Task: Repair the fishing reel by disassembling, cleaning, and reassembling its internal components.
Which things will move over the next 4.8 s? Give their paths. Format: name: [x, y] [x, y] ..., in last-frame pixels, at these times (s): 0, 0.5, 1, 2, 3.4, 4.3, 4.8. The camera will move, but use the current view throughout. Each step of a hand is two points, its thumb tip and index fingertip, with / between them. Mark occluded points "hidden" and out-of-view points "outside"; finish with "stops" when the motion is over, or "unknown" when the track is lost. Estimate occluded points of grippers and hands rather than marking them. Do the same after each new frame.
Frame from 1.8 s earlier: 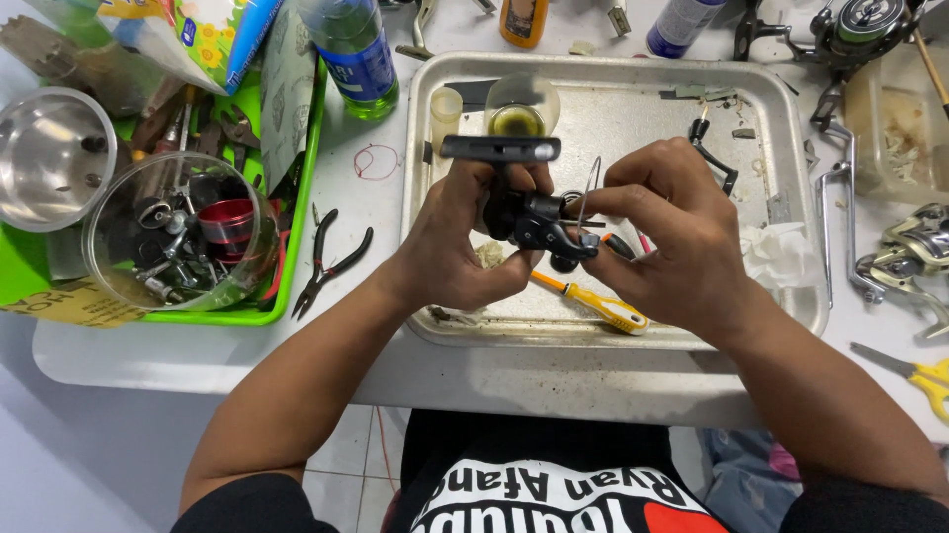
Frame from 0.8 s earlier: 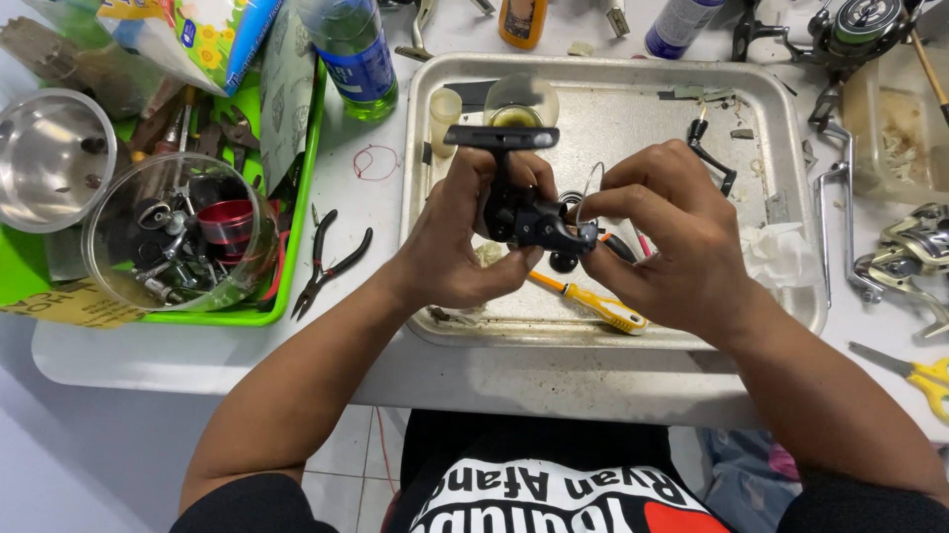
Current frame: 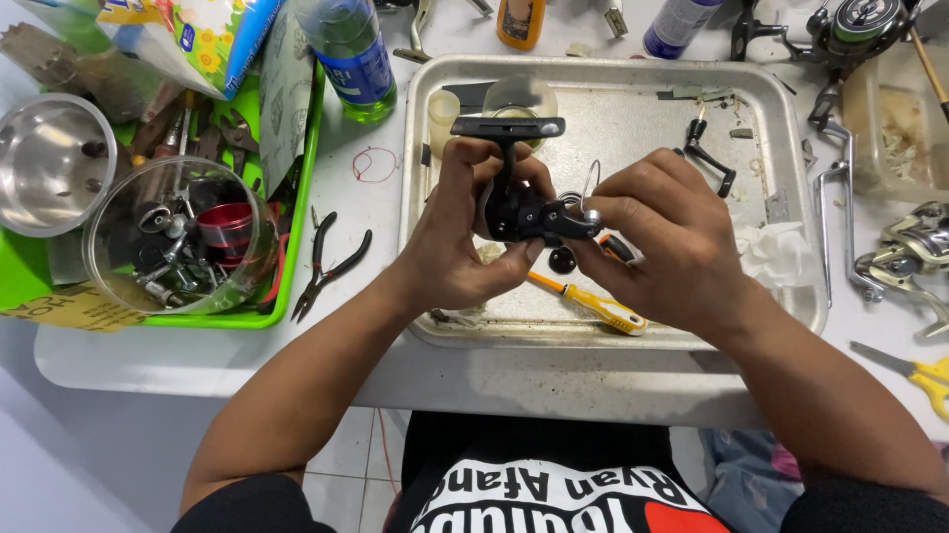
black spinning reel: [519, 210] [512, 205] [517, 206] [524, 188] [471, 138] [494, 154] [504, 161]
left hand: [541, 240]/[513, 174] [525, 229]/[502, 150] [527, 226]/[529, 152] [538, 219]/[533, 150] [463, 155]/[445, 94] [501, 187]/[480, 117] [506, 195]/[489, 126]
right hand: [560, 226]/[583, 215] [563, 228]/[590, 206] [556, 224]/[572, 234] [577, 214]/[604, 192] [458, 292]/[467, 283] [820, 154]/[835, 161] [799, 182]/[815, 196]

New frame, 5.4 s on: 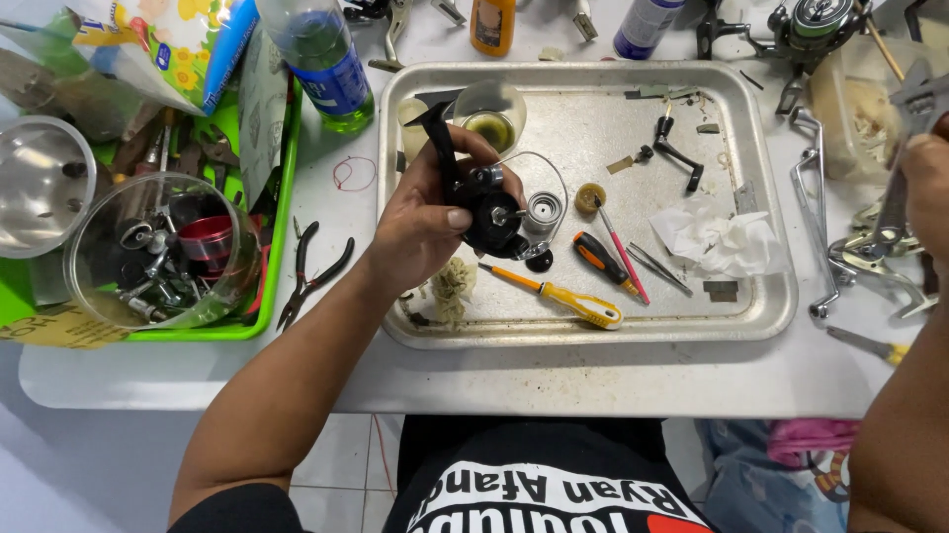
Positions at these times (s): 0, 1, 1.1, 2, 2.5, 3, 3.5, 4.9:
black spinning reel: [483, 212] [502, 226] [504, 226] [510, 219] [513, 213] [510, 213] [503, 209] [509, 223]
adjustable wrench: [910, 141] [584, 232] [586, 231] [586, 229] [588, 222] [585, 221] [604, 218] [591, 222]
left hand: [466, 220]/[486, 159] [491, 236]/[511, 178] [493, 236]/[513, 179] [505, 224]/[513, 182] [509, 225]/[513, 178] [507, 221]/[513, 174] [500, 230]/[513, 169] [524, 243]/[529, 194]
right hand: [914, 136]/[890, 145] [581, 249]/[606, 250] [579, 250]/[610, 247] [593, 244]/[612, 253] [592, 239]/[615, 251] [589, 236]/[622, 259] [612, 232]/[637, 258] [589, 237]/[622, 273]

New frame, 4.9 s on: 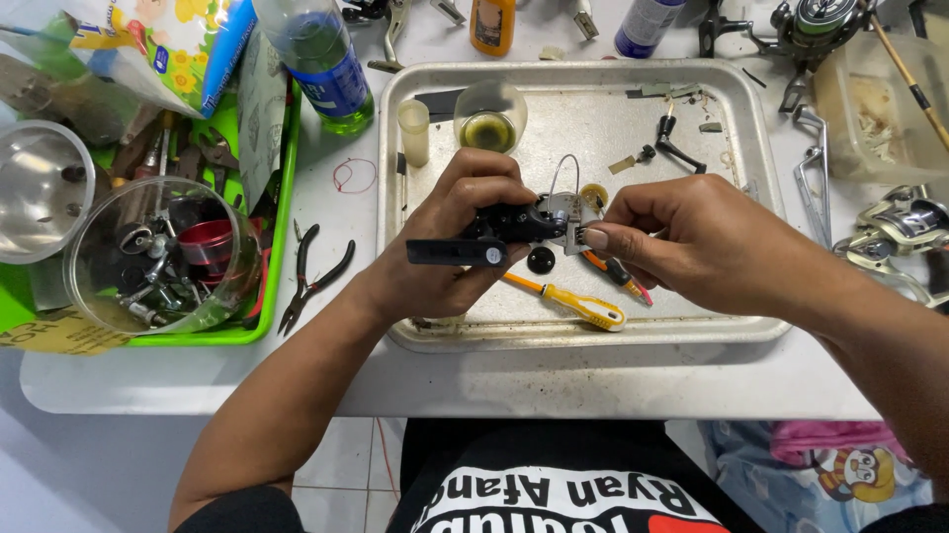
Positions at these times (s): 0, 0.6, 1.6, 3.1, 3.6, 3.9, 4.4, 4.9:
black spinning reel: [507, 225] [497, 205] [520, 233] [538, 277] [538, 275] [535, 270] [536, 278] [534, 281]
adjustable wrench: [590, 222] [607, 221] [620, 184] [607, 275] [605, 272] [600, 269] [597, 279] [595, 283]
left hand: [522, 245]/[526, 195] [508, 231]/[510, 179] [553, 272]/[497, 230] [539, 312]/[578, 243] [541, 307]/[578, 242] [542, 300]/[574, 237] [542, 304]/[573, 250] [537, 305]/[570, 254]
right hand: [588, 238]/[622, 273] [608, 235]/[644, 265] [569, 225]/[579, 203] [619, 297]/[626, 286] [619, 289]/[638, 283] [613, 284]/[653, 281] [603, 293]/[639, 305] [598, 298]/[626, 310]

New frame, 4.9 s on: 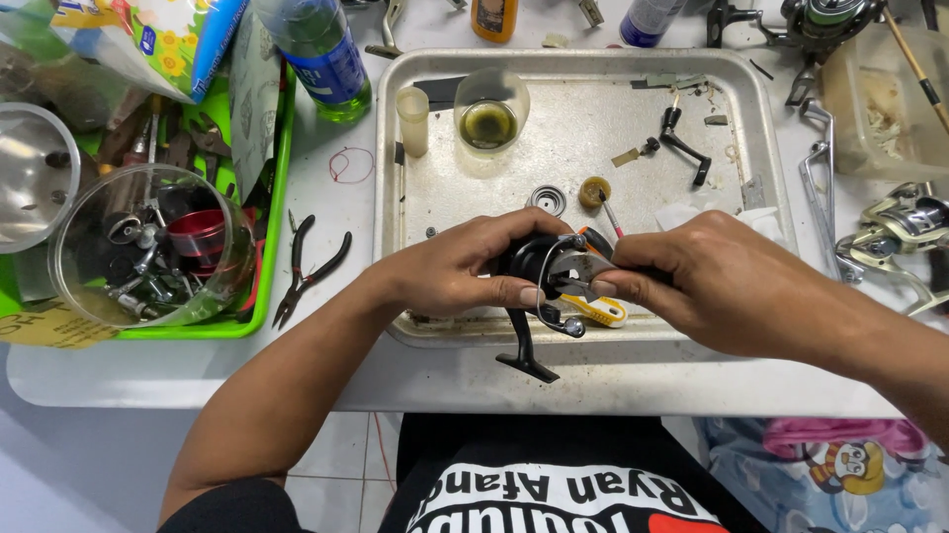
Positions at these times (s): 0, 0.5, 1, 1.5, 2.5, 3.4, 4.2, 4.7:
black spinning reel: [537, 271] [538, 266] [537, 266] [540, 266] [536, 258] [506, 257] [418, 152] [370, 138]
adjustable wrench: [598, 274] [599, 271] [598, 271] [599, 273] [598, 270] [736, 172] [733, 192] hidden
left hand: [540, 296]/[574, 243] [548, 293]/[576, 242] [548, 296]/[576, 241] [548, 299]/[576, 240] [543, 290]/[567, 231] [495, 285]/[541, 234] [400, 175]/[438, 115] [352, 163]/[383, 95]
right hand: [602, 288]/[629, 301] [603, 288]/[636, 310] [602, 288]/[631, 310] [603, 289]/[639, 317] [602, 288]/[628, 310] [697, 191]/[731, 180] [700, 189]/[747, 167] [706, 184]/[744, 166]

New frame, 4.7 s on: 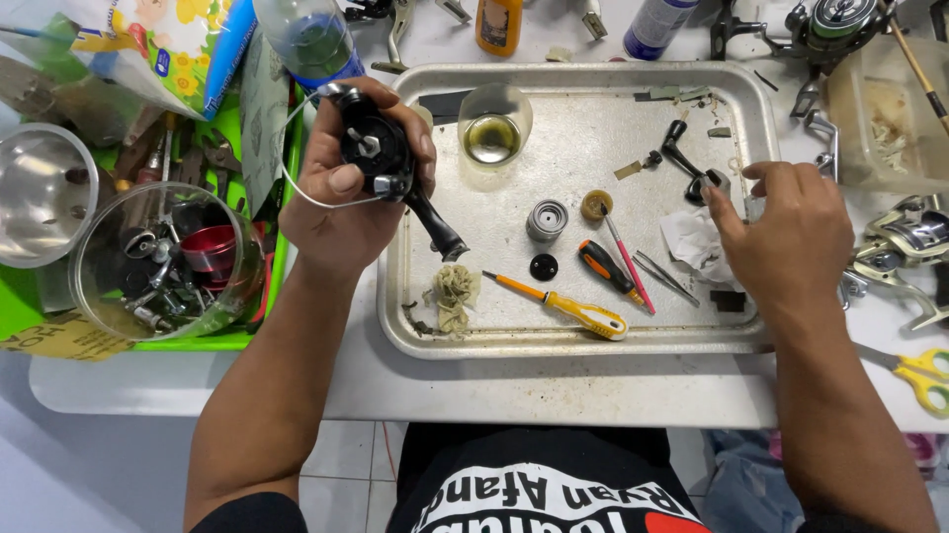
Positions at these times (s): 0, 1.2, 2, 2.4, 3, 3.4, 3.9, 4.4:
black spinning reel: [375, 151] [325, 171] [354, 129] [327, 133] [318, 140] [320, 134] [312, 132] [322, 133]
clear plastic cup of oil: [494, 129] [494, 129] [520, 122] [555, 125] [550, 117] stops
silver reel spool: [547, 221] [547, 221] [547, 221] [547, 221] [594, 151] [621, 144] stops
crumpled stained rag: [454, 295] [454, 295] [454, 295] [454, 295] [454, 295] [454, 295] [476, 169] [456, 152]
left hand: [358, 176]/[388, 109] [313, 202]/[321, 125] [352, 153]/[348, 76] [328, 155]/[323, 80] [318, 167]/[312, 83] [318, 161]/[314, 84] [308, 160]/[308, 85] [317, 162]/[323, 80]
right hand: [712, 190]/[752, 172] [711, 182]/[718, 163] [502, 160]/[489, 102] [533, 158]/[526, 97] [586, 166]/[595, 130] [570, 180]/[589, 128] [487, 161]/[488, 165] [521, 167]/[509, 121]

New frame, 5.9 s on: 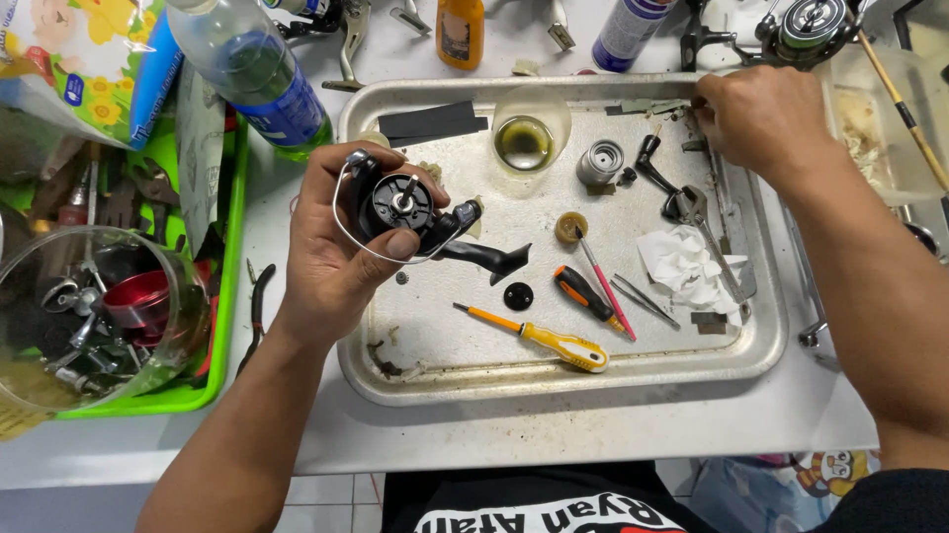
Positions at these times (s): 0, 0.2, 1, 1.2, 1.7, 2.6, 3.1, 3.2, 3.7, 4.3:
black spinning reel: [406, 210] [405, 215] [403, 218] [400, 216] [399, 218] [396, 218] [392, 219] [389, 219] [383, 213] [390, 217]
grey-green sandpaper strip: [649, 107] [649, 107] [649, 107] [680, 83] hidden hidden hidden hidden hidden hidden
left hand: [410, 237]/[391, 166] [408, 245]/[391, 172] [403, 246]/[388, 174] [404, 244]/[385, 173] [404, 246]/[385, 175] [400, 247]/[377, 175] [397, 250]/[373, 175] [394, 250]/[371, 175] [387, 244]/[366, 171] [395, 247]/[373, 175]
right hand: [699, 110]/[713, 108] [699, 112]/[718, 113] [666, 113]/[671, 104] [687, 86]/[696, 75] [684, 109]/[679, 96] [666, 101]/[673, 95] [649, 106]/[670, 115] [659, 95]/[676, 107] [699, 127]/[710, 123] [654, 122]/[645, 111]

